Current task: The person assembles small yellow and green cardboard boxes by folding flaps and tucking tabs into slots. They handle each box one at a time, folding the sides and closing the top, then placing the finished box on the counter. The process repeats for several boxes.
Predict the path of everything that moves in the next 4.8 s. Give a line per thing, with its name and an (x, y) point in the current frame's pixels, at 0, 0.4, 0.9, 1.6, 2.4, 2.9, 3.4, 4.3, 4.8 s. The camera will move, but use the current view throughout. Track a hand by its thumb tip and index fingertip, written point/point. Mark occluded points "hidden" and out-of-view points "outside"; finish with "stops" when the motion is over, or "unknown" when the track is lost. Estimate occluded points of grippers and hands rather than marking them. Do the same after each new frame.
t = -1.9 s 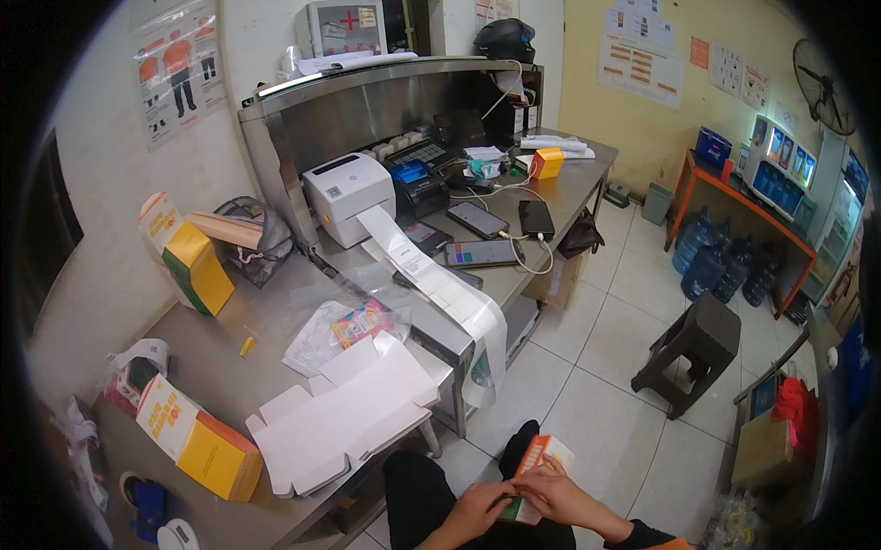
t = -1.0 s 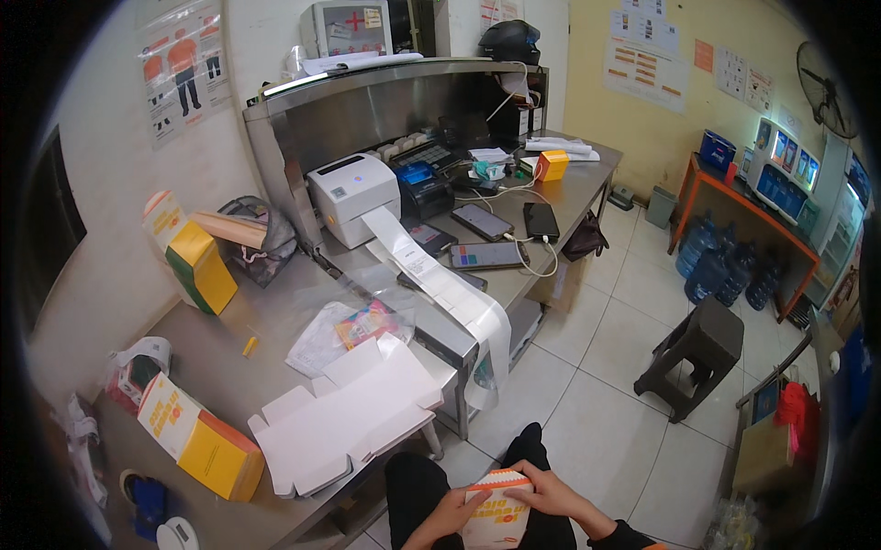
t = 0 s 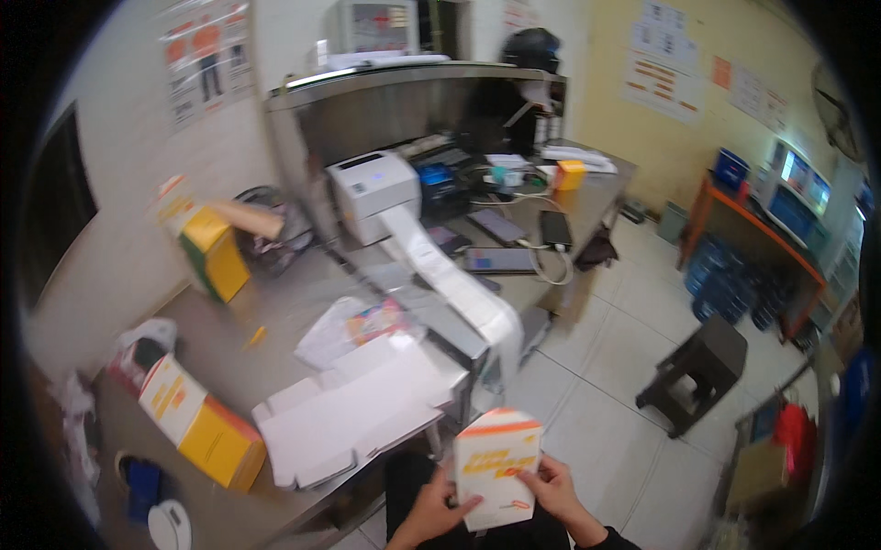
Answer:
yellow and green printed cardboard box: (497, 469) (397, 519) (179, 396) (180, 410) (194, 408) (183, 400) (171, 399) stops
yellow and green printed cardboard box: (351, 410) (351, 410) (351, 410) (351, 410) (346, 410) (339, 399) (387, 444) (500, 504) (471, 504)
stack of nested yellow and green boxes: (218, 439) (218, 439) (218, 439) (218, 439) (238, 443) (222, 440) stops
left hand: (474, 490)/(464, 456) (374, 536)/(345, 501) (199, 429)/(177, 420) (191, 436)/(168, 428) (221, 405)/(213, 383) (181, 400)/(178, 381) (349, 491)/(334, 474) (475, 506)/(474, 510) (499, 517)/(464, 480)
right hand: (517, 474)/(514, 460) (385, 494)/(380, 483) (196, 401)/(202, 380) (197, 419)/(192, 411) (324, 485)/(291, 458) (302, 439)/(300, 432) (406, 503)/(382, 503) (476, 518)/(476, 500) (481, 504)/(476, 504)

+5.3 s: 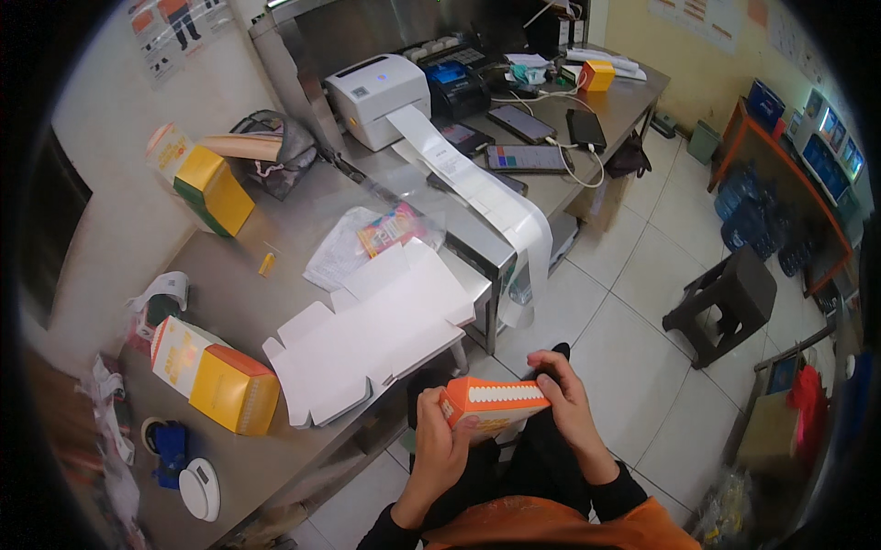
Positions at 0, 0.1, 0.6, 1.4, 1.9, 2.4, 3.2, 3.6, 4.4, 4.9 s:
yellow and green printed cardboard box: (496, 404) (495, 398) (486, 418) (508, 435) (480, 395) (553, 411) (506, 413) (493, 424) (504, 439) (498, 425)
left hand: (473, 413)/(449, 393) (480, 418)/(459, 396) (488, 420)/(487, 415) (522, 460)/(527, 454) (395, 383)/(402, 353) (543, 427)/(535, 413) (522, 447)/(527, 432) (523, 447)/(527, 439) (508, 444)/(507, 431) (512, 451)/(516, 438)
right hand: (538, 379)/(530, 364) (531, 387)/(526, 368) (502, 404)/(496, 401) (534, 443)/(523, 427) (547, 408)/(548, 397) (551, 423)/(547, 407) (544, 439)/(539, 438) (543, 445)/(538, 443) (537, 413)/(537, 413) (527, 437)/(521, 436)

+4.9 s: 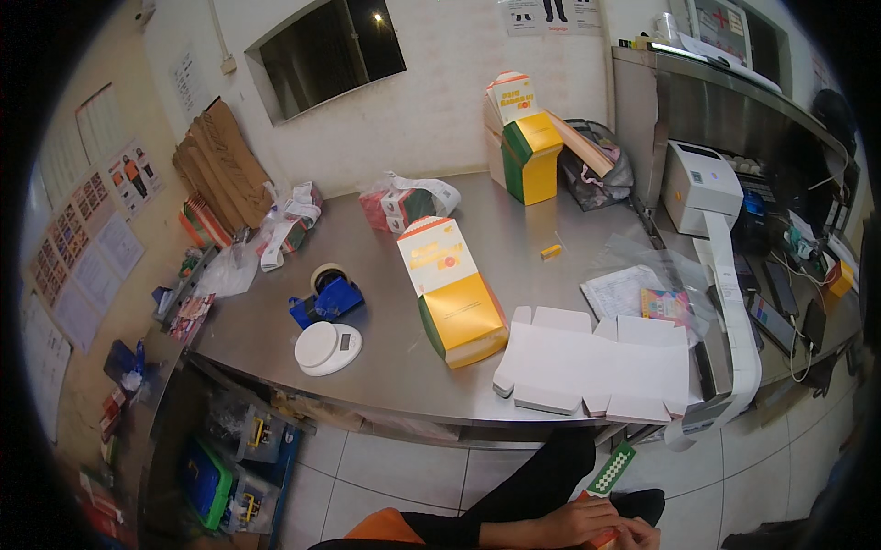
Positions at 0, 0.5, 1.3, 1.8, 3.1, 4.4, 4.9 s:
yellow and green printed cardboard box: (604, 506) (595, 531) (603, 522) (619, 501) (621, 518) (626, 528) (644, 481)
left hand: (608, 529)/(622, 522) (596, 548)/(596, 549) (604, 513)/(604, 515) (597, 521)/(607, 521) (598, 535)/(604, 525) (591, 547)/(600, 543) (607, 517)/(618, 505)
right hand: (618, 529)/(613, 526) (622, 537)/(618, 536) (619, 525)/(624, 518) (620, 524)/(620, 519) (617, 528)/(625, 517) (608, 544)/(606, 534) (678, 514)/(680, 504)

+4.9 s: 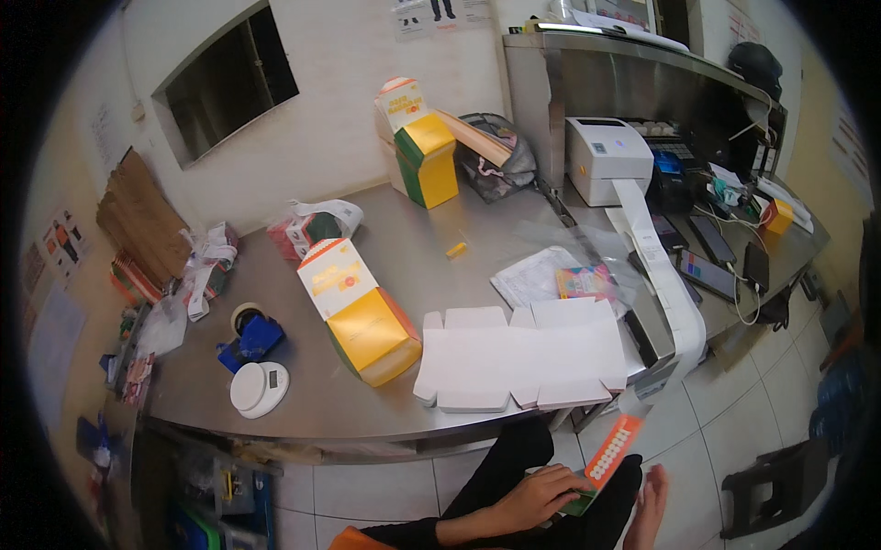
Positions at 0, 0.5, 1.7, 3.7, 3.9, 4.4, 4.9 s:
yellow and green printed cardboard box: (603, 459) (594, 475) (552, 491) (350, 297) (354, 294) (356, 280) (350, 273)
left hand: (574, 502)/(582, 488) (552, 490)/(562, 459) (544, 457)/(556, 444) (388, 302)/(392, 280) (385, 293)/(384, 268) (369, 280)/(360, 250) (359, 272)/(356, 242)
right hand: (652, 482)/(651, 472) (612, 481)/(610, 473) (568, 512)/(568, 491) (347, 369)/(333, 334) (335, 359)/(328, 331) (466, 407)/(463, 389) (472, 385)/(470, 374)

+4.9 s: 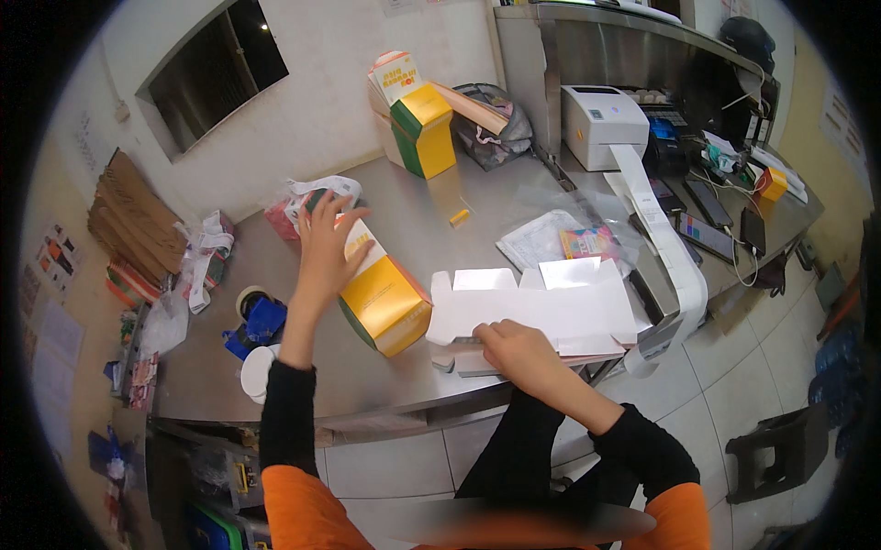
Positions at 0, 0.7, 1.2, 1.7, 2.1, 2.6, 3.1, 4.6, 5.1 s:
yellow and green printed cardboard box: (358, 245) (337, 251) (351, 243) stops
yellow and green printed cardboard box: (533, 307) (543, 246) (644, 240) (700, 456) (589, 445) (599, 454) (586, 453) (631, 469) (559, 441)
left hand: (368, 242)/(363, 213) (410, 327)/(386, 289) (417, 297)/(407, 253) (420, 294)/(404, 246) (586, 438)/(575, 437) (591, 450)/(595, 447) (586, 447)/(583, 447) (566, 449)/(555, 466) (587, 436)/(589, 420)
right hand: (487, 349)/(484, 338) (565, 297)/(565, 276) (692, 305)/(700, 285) (737, 454)/(743, 444) (611, 457)/(614, 453) (603, 455)/(606, 455) (595, 454)/(600, 449) (576, 471)/(581, 464) (569, 459)/(563, 451)

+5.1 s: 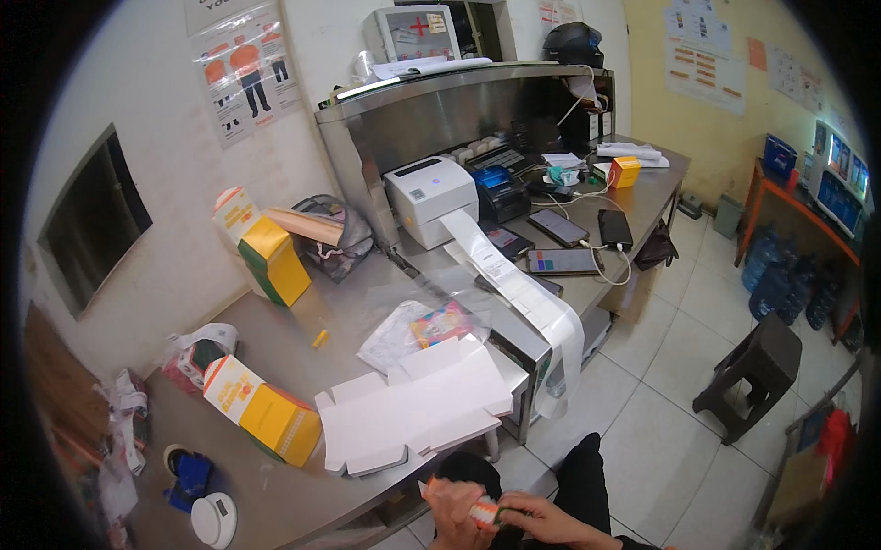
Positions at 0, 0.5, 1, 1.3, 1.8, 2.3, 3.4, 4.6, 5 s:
yellow and green printed cardboard box: (479, 510) (508, 492) (452, 514) (473, 513) (483, 509) (482, 498) (477, 475) (543, 505) (532, 512)
left hand: (491, 503)/(488, 488) (513, 506)/(490, 477) (502, 509)/(501, 498) (498, 512)/(499, 502) (521, 525)/(519, 510) (560, 545)/(563, 536) (378, 445)/(406, 430) (548, 513)/(557, 497) (526, 527)/(550, 516)
right hand: (502, 519)/(494, 514) (563, 463)/(534, 456) (512, 491)/(508, 492) (518, 503)/(512, 503) (536, 513)/(531, 513) (541, 528)/(536, 529) (547, 491)/(551, 477) (574, 516)/(567, 510) (560, 523)/(560, 513)

